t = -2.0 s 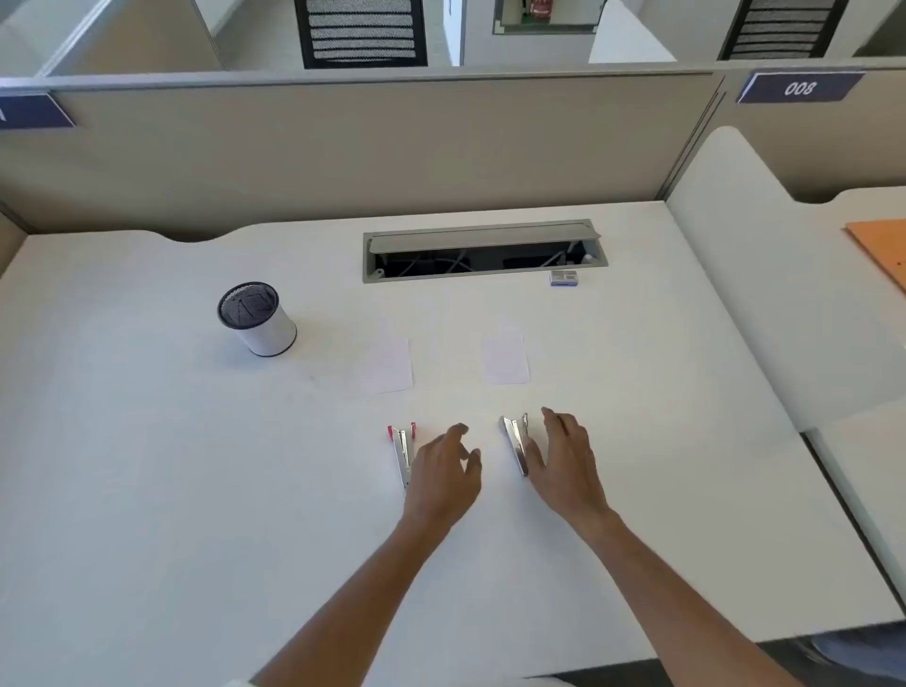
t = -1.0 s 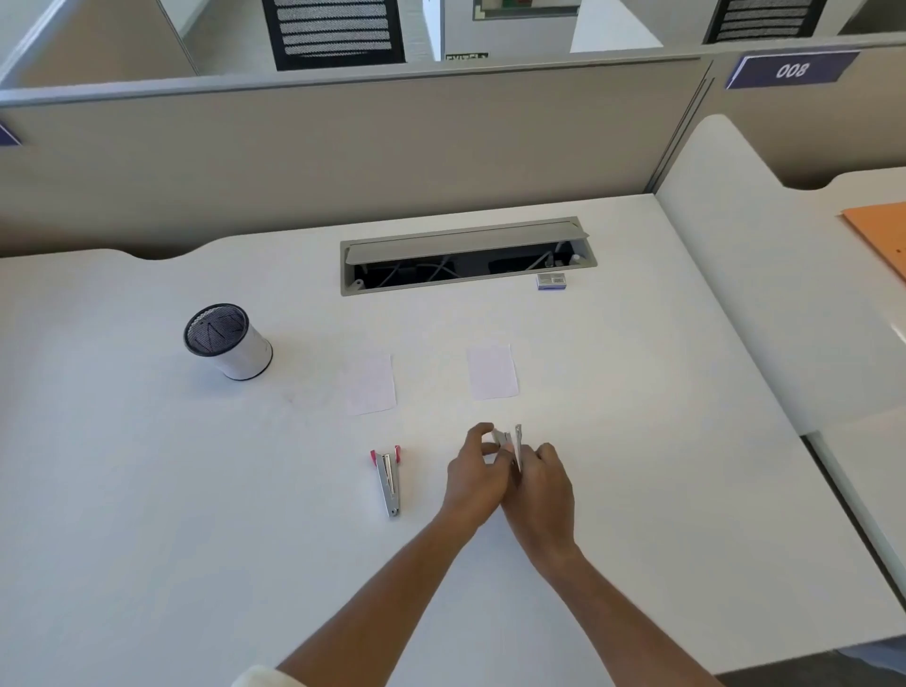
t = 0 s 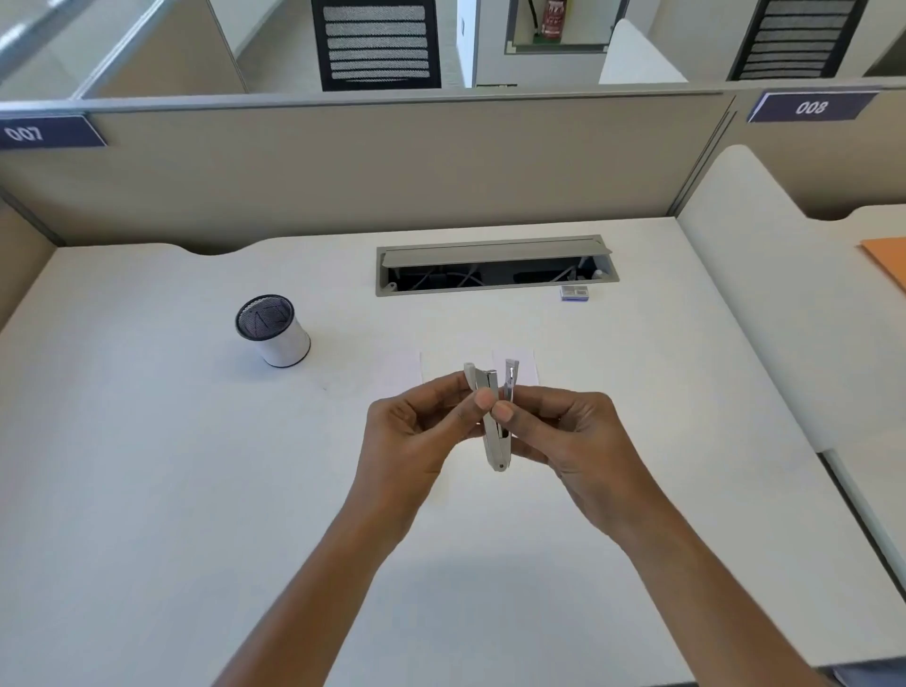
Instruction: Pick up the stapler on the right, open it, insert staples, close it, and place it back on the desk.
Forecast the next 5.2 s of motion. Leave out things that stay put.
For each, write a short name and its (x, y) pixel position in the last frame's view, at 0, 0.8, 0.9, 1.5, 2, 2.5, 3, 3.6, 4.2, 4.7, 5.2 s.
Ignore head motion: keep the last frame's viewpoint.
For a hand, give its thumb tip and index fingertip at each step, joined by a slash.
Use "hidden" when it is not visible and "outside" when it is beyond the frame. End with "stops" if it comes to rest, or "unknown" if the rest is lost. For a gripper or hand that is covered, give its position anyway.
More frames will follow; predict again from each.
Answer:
silver-grey metal stapler: (495, 416) (464, 450) (461, 452) (464, 459) (470, 473) (487, 477) (507, 449) (504, 462) (509, 471) (495, 451) (492, 466)
left hand: (483, 397)/(491, 380) (448, 432)/(460, 413) (446, 436)/(456, 416) (446, 443)/(457, 421) (460, 447)/(470, 430) (456, 447)/(470, 434) (494, 466)/(489, 445) (517, 509)/(502, 459) (473, 424)/(525, 446) (494, 412)/(525, 420) (493, 415)/(524, 431)
right hand: (502, 409)/(485, 393) (475, 442)/(458, 426) (472, 445)/(457, 427) (477, 449)/(462, 432) (486, 443)/(465, 438) (515, 436)/(490, 426) (548, 408)/(522, 384) (543, 407)/(531, 376) (532, 394)/(499, 364) (524, 389)/(537, 345) (516, 391)/(513, 370)

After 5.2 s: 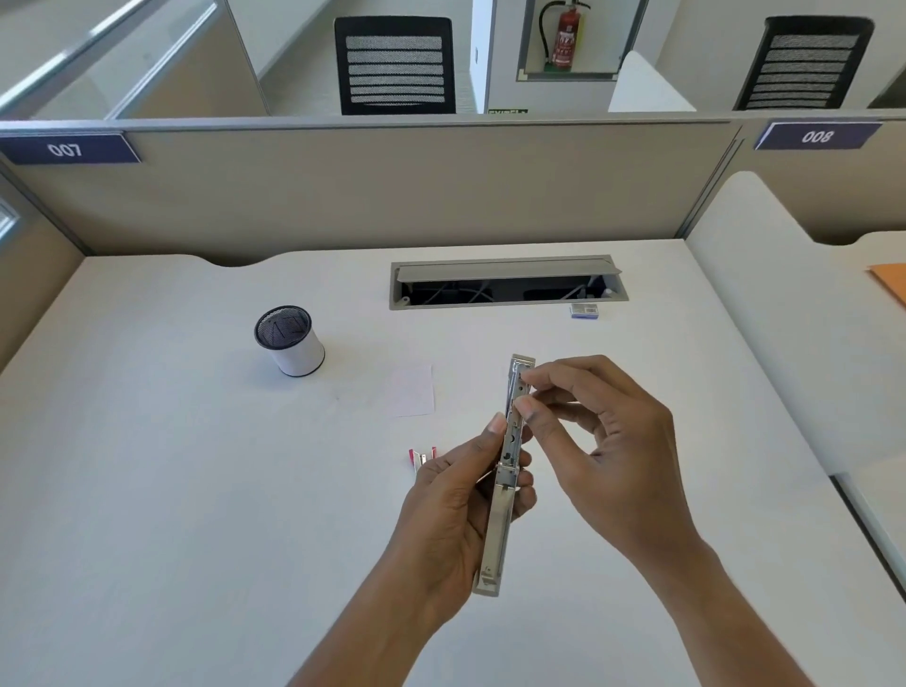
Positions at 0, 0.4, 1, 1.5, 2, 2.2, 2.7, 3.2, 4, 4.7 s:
silver-grey metal stapler: (507, 473) (495, 471) (491, 472) (485, 477) (490, 482) (487, 483) (489, 485) (486, 490) (486, 497) (490, 504)
left hand: (508, 423)/(538, 440) (495, 413)/(521, 426) (497, 418)/(524, 419) (490, 415)/(515, 425) (497, 426)/(512, 433) (494, 426)/(509, 432) (495, 427)/(517, 432) (490, 430)/(511, 436) (495, 439)/(512, 444) (495, 447)/(516, 449)
right hand: (531, 401)/(529, 380) (510, 420)/(505, 410) (511, 431)/(507, 413) (501, 458)/(500, 443) (540, 417)/(510, 377) (536, 432)/(504, 391) (550, 419)/(521, 375) (534, 454)/(498, 415) (502, 443)/(496, 433) (504, 454)/(495, 448)

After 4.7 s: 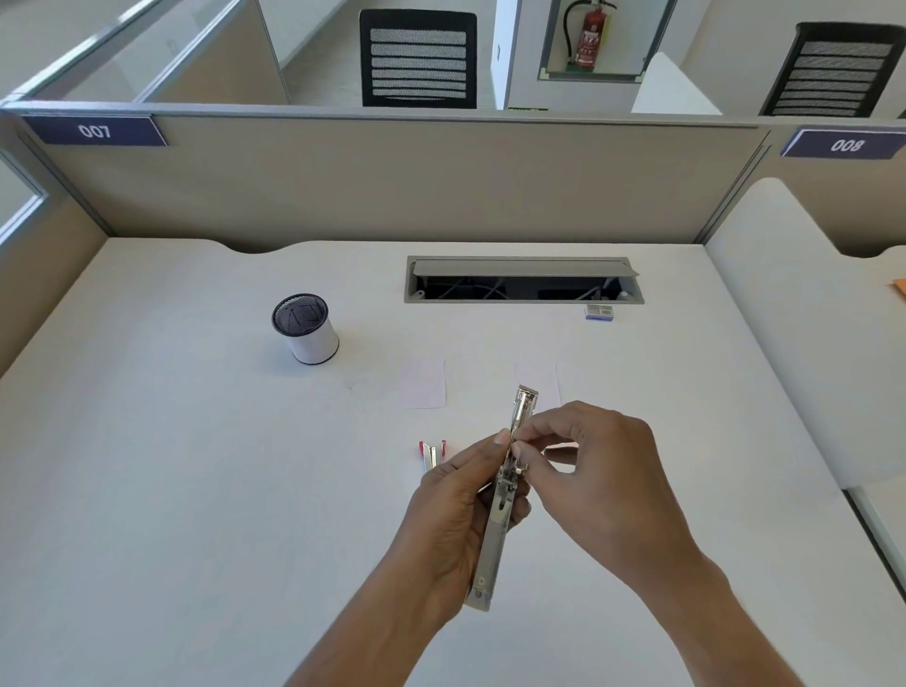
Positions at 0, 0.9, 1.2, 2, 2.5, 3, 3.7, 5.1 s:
silver-grey metal stapler: (504, 496) (504, 490) (507, 493) (509, 496) (514, 490) (494, 481) (514, 463) (542, 437)
left hand: (511, 441)/(532, 444) (515, 437)/(535, 440) (516, 439)/(536, 442) (522, 442)/(540, 445) (519, 437)/(538, 443) (498, 438)/(514, 447) (533, 463)/(520, 442) (552, 444)/(555, 431)
right hand: (520, 447)/(512, 441) (524, 446)/(518, 432) (526, 445)/(517, 439) (525, 444)/(531, 455) (545, 434)/(549, 449) (581, 449)/(579, 460) (577, 451)/(566, 457) (587, 437)/(577, 441)

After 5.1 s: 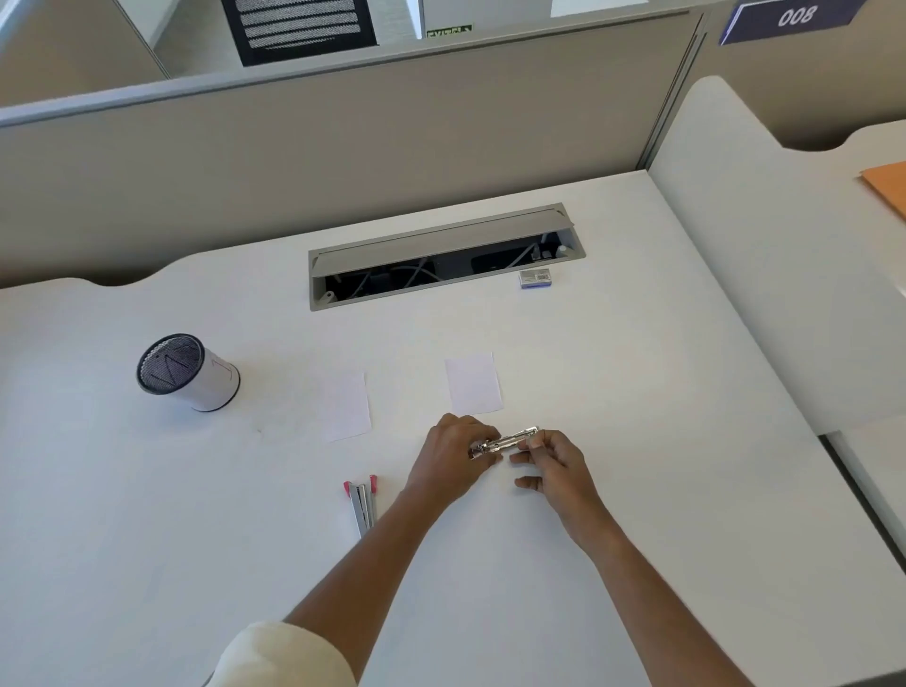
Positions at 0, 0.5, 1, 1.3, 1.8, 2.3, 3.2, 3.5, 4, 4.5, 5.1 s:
silver-grey metal stapler: (481, 449) (470, 458) (454, 468) (454, 468) (454, 468) (454, 468) (454, 468) (454, 468) (487, 458) stops
small bit of staples: hidden hidden hidden (370, 449) (211, 377) (151, 345) hidden hidden hidden hidden hidden
left hand: (495, 453)/(498, 436) (493, 469)/(481, 422) (426, 445)/(445, 445) (354, 463)/(367, 446) (232, 414)/(248, 423) (267, 441)/(257, 428) (324, 391)/(329, 384) (448, 448)/(439, 422) (451, 463)/(456, 462) (480, 458)/(459, 409) (503, 280)/(502, 291)
right hand: (532, 439)/(522, 446) (530, 434)/(522, 445) (459, 443)/(452, 454) (379, 456)/(361, 448) (223, 380)/(214, 377) (162, 345)/(155, 348) (450, 357)/(444, 356) (512, 421)/(509, 405) (539, 461)/(524, 443) (547, 405)/(550, 378) (555, 283)/(557, 274)

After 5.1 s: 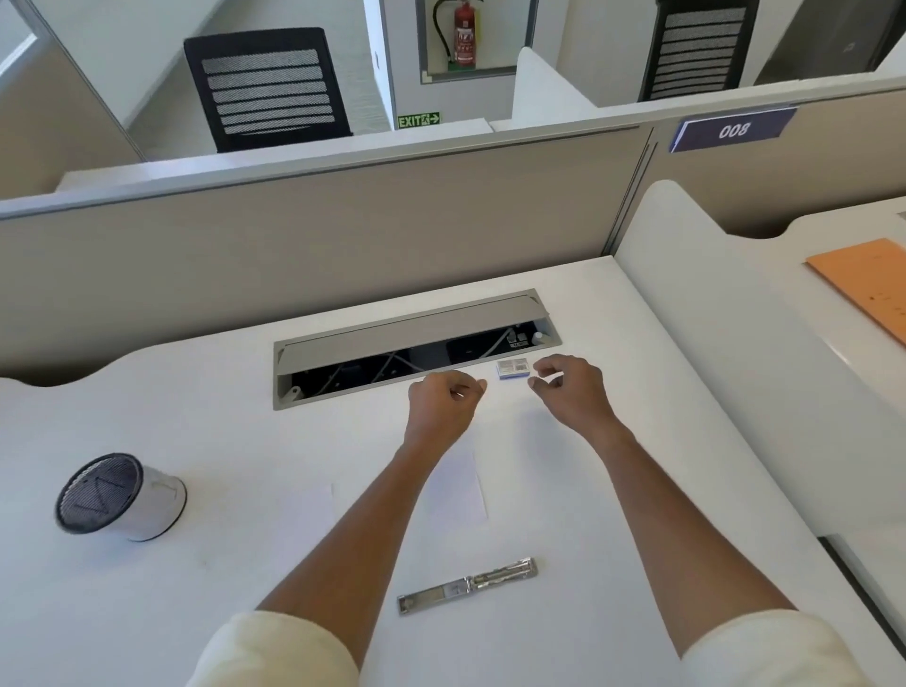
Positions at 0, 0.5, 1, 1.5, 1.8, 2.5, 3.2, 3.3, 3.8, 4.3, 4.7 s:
left hand: (482, 382)/(481, 392) (509, 359)/(493, 361) (511, 364)/(500, 364) (508, 360)/(493, 367) (508, 360)/(492, 367) (508, 360)/(493, 368) (508, 361)/(493, 368) (508, 362)/(492, 368) (500, 360)/(494, 366) (494, 368)/(490, 362) (494, 367)/(488, 362)
right hand: (535, 380)/(536, 370) (530, 383)/(538, 362) (528, 380)/(528, 361) (532, 369)/(532, 354) (543, 366)/(532, 362) (540, 364)/(531, 367) (545, 358)/(542, 369) (546, 370)/(541, 377) (537, 384)/(534, 386) (540, 364)/(536, 358) (533, 357)/(527, 356)

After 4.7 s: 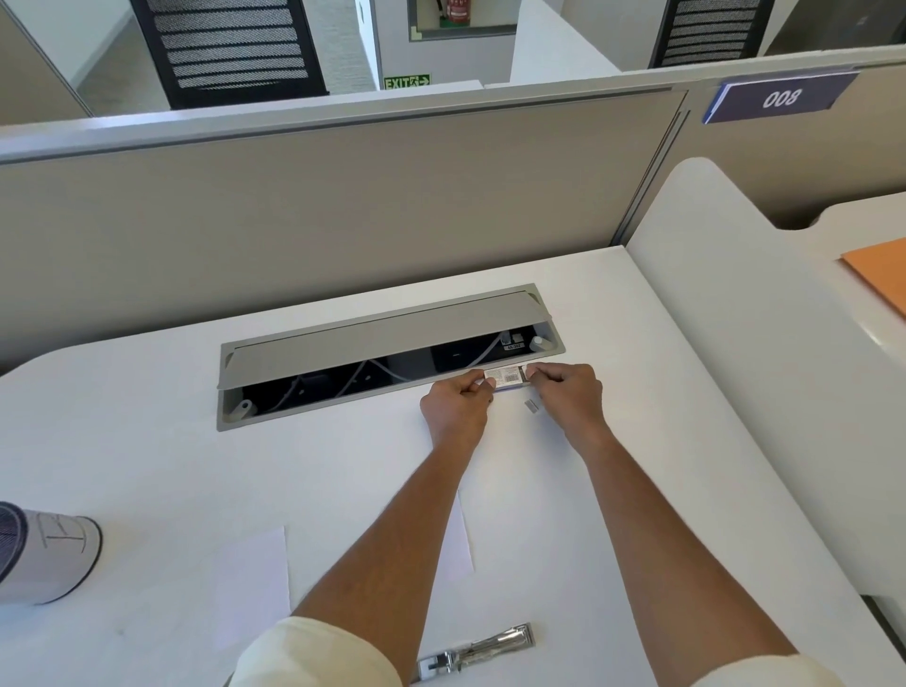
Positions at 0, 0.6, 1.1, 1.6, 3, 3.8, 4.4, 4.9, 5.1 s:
silver-grey metal stapler: (454, 657) (454, 657) (454, 657) (454, 657) (452, 673) outside outside outside outside
short strip of staples: (532, 405) (532, 405) (543, 410) hidden hidden hidden outside outside outside
left hand: (486, 381)/(478, 373) (491, 376)/(483, 369) (483, 378)/(474, 382) (458, 499)/(458, 493) outside outside outside outside outside
right hand: (532, 369)/(525, 368) (537, 371)/(531, 365) (530, 411)/(534, 402) (547, 437)/(543, 437) (512, 676)/(504, 674) outside outside outside outside

